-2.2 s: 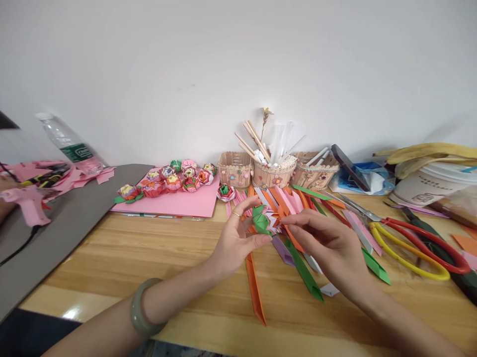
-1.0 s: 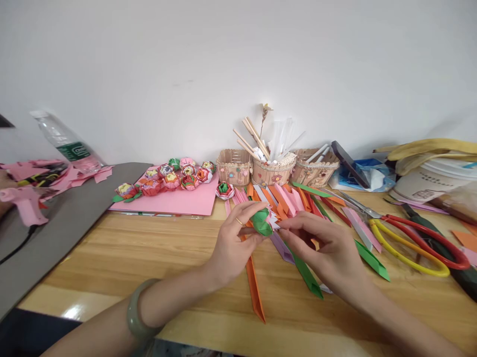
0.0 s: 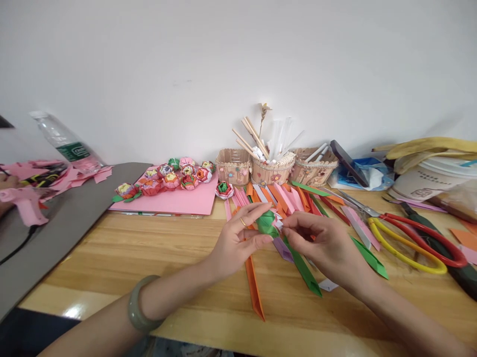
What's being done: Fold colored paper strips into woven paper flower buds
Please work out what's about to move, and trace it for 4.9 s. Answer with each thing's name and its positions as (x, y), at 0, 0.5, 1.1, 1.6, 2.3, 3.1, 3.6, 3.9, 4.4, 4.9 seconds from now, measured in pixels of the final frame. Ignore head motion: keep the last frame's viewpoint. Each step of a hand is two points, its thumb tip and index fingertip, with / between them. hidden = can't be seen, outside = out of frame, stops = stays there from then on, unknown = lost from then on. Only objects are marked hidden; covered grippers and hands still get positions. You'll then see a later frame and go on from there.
left hand: (271, 241)/(272, 206) (270, 235)/(271, 205) (267, 230)/(271, 205) (268, 232)/(274, 208) (267, 230)/(276, 208) (272, 231)/(268, 203) (269, 227)/(263, 205) (269, 230)/(262, 207) (267, 224)/(260, 205) (270, 230)/(265, 203)
right hand: (284, 231)/(282, 241) (284, 230)/(278, 240) (284, 227)/(279, 238) (280, 232)/(283, 241) (278, 233)/(281, 240) (279, 229)/(281, 237) (288, 223)/(282, 225) (284, 231)/(278, 231) (286, 237)/(271, 229) (278, 224)/(274, 229)

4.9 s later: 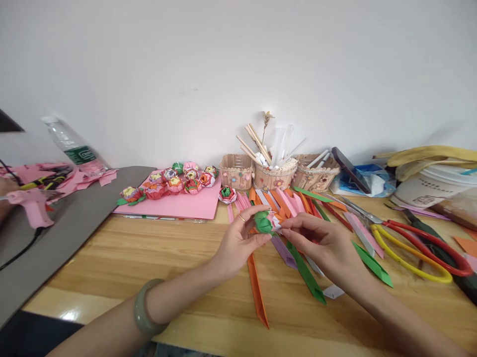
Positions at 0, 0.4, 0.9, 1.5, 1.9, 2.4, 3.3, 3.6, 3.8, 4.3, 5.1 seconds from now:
green, pink and orange woven paper flower bud: (267, 222) (270, 225) (269, 227) (270, 227) (268, 225) (271, 230) (273, 233) (274, 234) (272, 232) (269, 229) (268, 226)
left hand: (273, 236)/(268, 209) (273, 235)/(268, 208) (274, 238)/(272, 207) (275, 236)/(273, 209) (274, 236)/(271, 208) (279, 243)/(275, 211) (278, 246)/(277, 214) (279, 249)/(279, 216) (278, 245)/(276, 212) (275, 240)/(272, 212) (275, 240)/(268, 208)
right hand: (282, 230)/(278, 235) (287, 230)/(284, 237) (282, 232)/(281, 240) (285, 231)/(281, 240) (283, 230)/(279, 239) (279, 237)/(282, 244) (282, 238)/(285, 245) (281, 241)/(286, 248) (282, 236)/(282, 245) (281, 233)/(283, 239) (293, 235)/(284, 232)

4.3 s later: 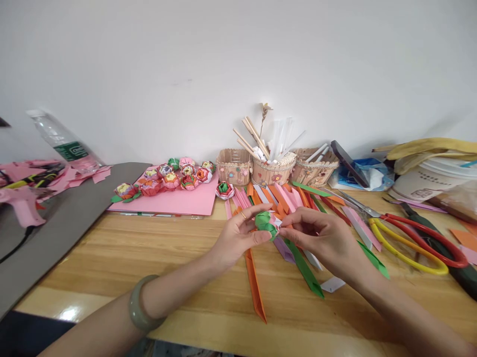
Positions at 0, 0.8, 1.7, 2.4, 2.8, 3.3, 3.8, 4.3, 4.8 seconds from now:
left hand: (274, 235)/(271, 207) (274, 235)/(266, 203) (270, 235)/(268, 200) (270, 230)/(267, 198) (272, 235)/(269, 203) (271, 235)/(269, 204) (273, 236)/(268, 204) (272, 237)/(269, 206) (266, 229)/(269, 204)
right hand: (279, 228)/(282, 234) (292, 230)/(283, 227) (298, 224)/(288, 225) (289, 227)/(283, 233) (283, 231)/(278, 238) (285, 230)/(278, 238) (285, 227)/(279, 229) (280, 229)/(279, 237) (279, 228)/(280, 237)

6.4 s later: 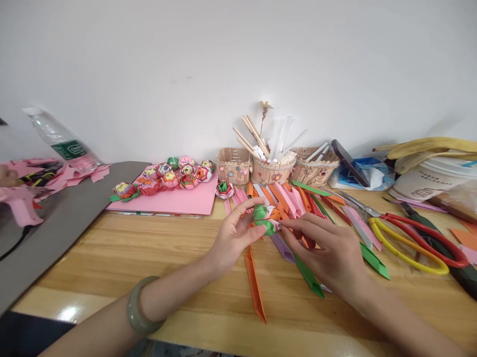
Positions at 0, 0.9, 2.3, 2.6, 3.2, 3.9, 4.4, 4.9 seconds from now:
left hand: (268, 228)/(265, 202) (255, 214)/(260, 198) (270, 230)/(269, 203) (270, 233)/(269, 203) (275, 236)/(272, 209) (274, 235)/(271, 209) (274, 236)/(273, 210) (276, 241)/(275, 213)
right hand: (285, 230)/(277, 228) (299, 216)/(285, 206) (282, 228)/(278, 232) (280, 227)/(275, 229) (283, 231)/(275, 232) (277, 231)/(274, 236) (278, 231)/(276, 239) (277, 232)/(279, 242)

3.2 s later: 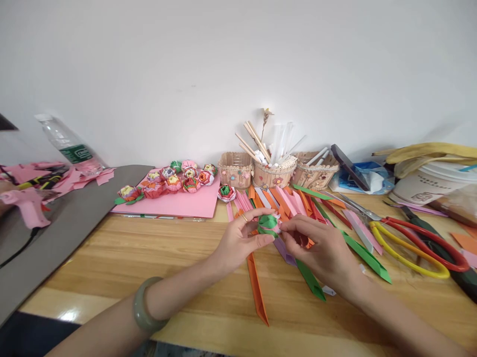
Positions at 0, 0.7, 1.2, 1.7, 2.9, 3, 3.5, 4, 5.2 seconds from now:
left hand: (276, 238)/(273, 212) (275, 238)/(273, 212) (275, 239)/(274, 213) (278, 244)/(277, 217) (279, 247)/(278, 218) (279, 248)/(279, 220) (278, 246)/(278, 218) (282, 253)/(280, 214) (269, 226)/(266, 204)
right hand: (284, 234)/(276, 235) (278, 234)/(276, 239) (279, 233)/(277, 242) (278, 235)/(280, 245) (278, 237)/(280, 248) (278, 238)/(280, 248) (278, 236)/(275, 243) (277, 240)/(284, 248) (292, 240)/(273, 232)

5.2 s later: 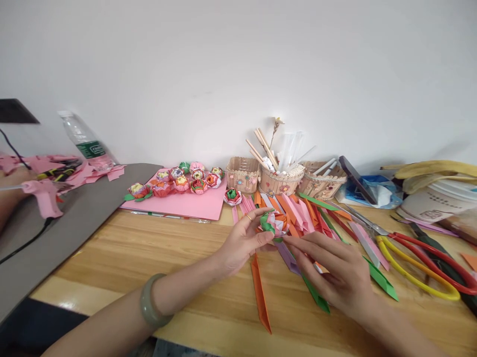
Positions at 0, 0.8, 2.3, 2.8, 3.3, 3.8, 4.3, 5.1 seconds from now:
left hand: (277, 233)/(274, 210) (281, 242)/(279, 212) (283, 243)/(280, 215) (282, 243)/(279, 215) (284, 244)/(279, 214) (284, 244)/(282, 216) stops
right hand: (299, 248)/(281, 239) (291, 240)/(288, 244) (285, 239)/(286, 243) (288, 238)/(288, 242) (289, 240)/(287, 243) (293, 239)/(288, 244) (288, 236)/(284, 245) (288, 243)/(285, 245)

